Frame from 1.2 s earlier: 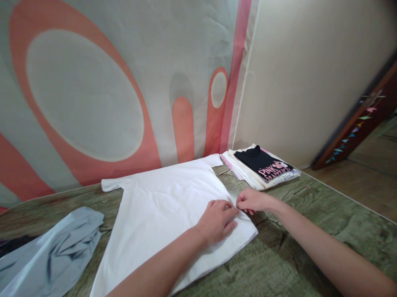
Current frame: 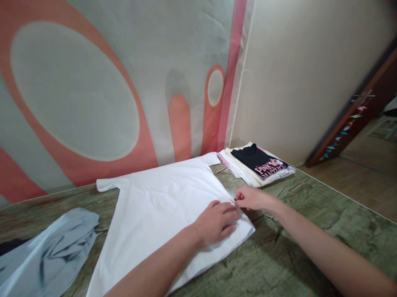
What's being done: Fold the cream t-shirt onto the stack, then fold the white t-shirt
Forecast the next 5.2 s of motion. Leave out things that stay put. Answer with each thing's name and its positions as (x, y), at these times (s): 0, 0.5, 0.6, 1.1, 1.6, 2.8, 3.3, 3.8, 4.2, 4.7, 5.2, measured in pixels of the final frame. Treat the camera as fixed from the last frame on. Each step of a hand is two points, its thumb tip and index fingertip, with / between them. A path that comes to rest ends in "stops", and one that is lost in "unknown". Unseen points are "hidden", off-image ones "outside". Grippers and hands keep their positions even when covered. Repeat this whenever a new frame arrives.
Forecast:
white t-shirt: (166, 214) (166, 215) (166, 214) (167, 215) (167, 215) (176, 220) (173, 226) (171, 225) (175, 224) (170, 221) (169, 216)
left hand: (237, 229)/(242, 219) (238, 232)/(246, 221) (239, 233)/(246, 222) (243, 242)/(250, 226) unknown
right hand: (238, 204)/(239, 206) (249, 218)/(248, 214) (248, 217)/(247, 214) (251, 223)/(250, 217) (254, 221)/(252, 218) (236, 224)/(233, 224) (251, 249)/(244, 243) (184, 241)/(173, 225) (192, 204)/(190, 190) (201, 191)/(199, 185) (219, 169)/(222, 166)

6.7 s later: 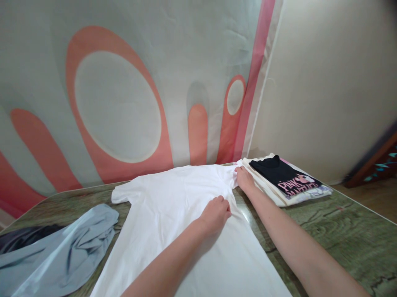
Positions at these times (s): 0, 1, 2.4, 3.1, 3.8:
left hand: (231, 213)/(229, 213) (232, 213)/(229, 212) (257, 239)/(258, 220) (273, 259)/(274, 244) outside/(302, 289)
right hand: (239, 173)/(235, 171) (235, 196)/(238, 201) (233, 189)/(234, 192) stops

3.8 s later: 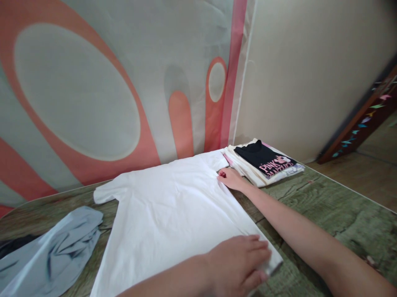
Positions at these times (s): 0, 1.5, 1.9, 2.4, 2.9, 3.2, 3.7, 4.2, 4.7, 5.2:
white t-shirt: (173, 218) (178, 219) (179, 219) (177, 228) (174, 233) (174, 235) (176, 237) (176, 237) (180, 232) (181, 233)
left hand: (268, 278)/(273, 254) (209, 270)/(213, 249) (181, 277)/(188, 248) outside outside/(125, 271) (154, 284)/(156, 246) outside/(103, 291) (166, 254)/(161, 244) (160, 243)/(161, 245) unknown
right hand: (219, 177)/(220, 178) (220, 180)/(219, 177) (221, 180)/(219, 179) (203, 208)/(197, 194) stops

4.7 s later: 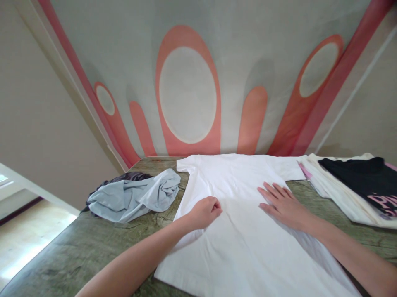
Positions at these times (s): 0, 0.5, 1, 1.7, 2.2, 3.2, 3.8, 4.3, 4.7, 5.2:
white t-shirt: (236, 212) (235, 214) (235, 214) (227, 203) (230, 203) (220, 198) stops

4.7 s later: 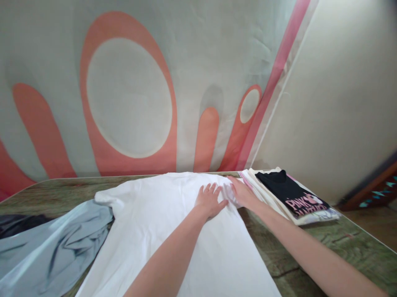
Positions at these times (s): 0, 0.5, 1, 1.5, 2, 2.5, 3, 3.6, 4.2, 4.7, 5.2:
white t-shirt: (175, 231) (175, 233) (174, 232) (175, 232) (177, 234) (180, 232) (184, 231) (182, 231) (184, 233) (183, 236) (183, 236)
light blue garment: (56, 253) (56, 253) (56, 253) (56, 253) (56, 253) (56, 253) (56, 253) (56, 253) (56, 253) (56, 253) outside
left hand: (228, 200)/(221, 187) (229, 199)/(227, 195) (236, 212)/(229, 195) (238, 213)/(234, 196) (240, 224)/(243, 208) (229, 206)/(224, 194) (230, 207)/(222, 193) (226, 203)/(219, 191) (225, 204)/(218, 194) (225, 204)/(218, 193) (111, 229)/(106, 201)
right hand: (232, 185)/(227, 178) (237, 197)/(234, 187) (243, 196)/(241, 190) (247, 193)/(246, 186) (249, 195)/(245, 190) (231, 191)/(225, 185) (230, 178)/(229, 179) (232, 176)/(235, 177) (192, 188)/(184, 189) (198, 184)/(194, 180) (198, 190)/(195, 182)

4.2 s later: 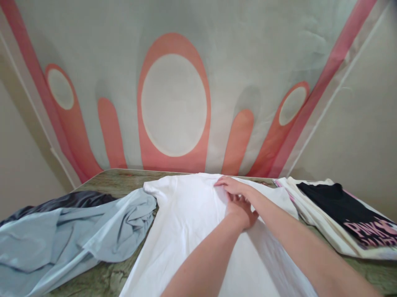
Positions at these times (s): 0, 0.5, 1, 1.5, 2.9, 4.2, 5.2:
light blue garment: (84, 238) (84, 238) (46, 254) (65, 227) (44, 243) stops
left hand: (259, 210)/(250, 198) (260, 210)/(251, 197) (158, 213)/(154, 189) (58, 186)/(58, 167) (142, 204)/(148, 195) (139, 197)/(143, 190) (169, 187)/(167, 180)
right hand: (223, 188)/(214, 188) (229, 185)/(224, 181) (228, 191)/(224, 183) (228, 192)/(225, 184) (228, 193)/(225, 184) (150, 278)/(145, 245) (179, 197)/(182, 187)

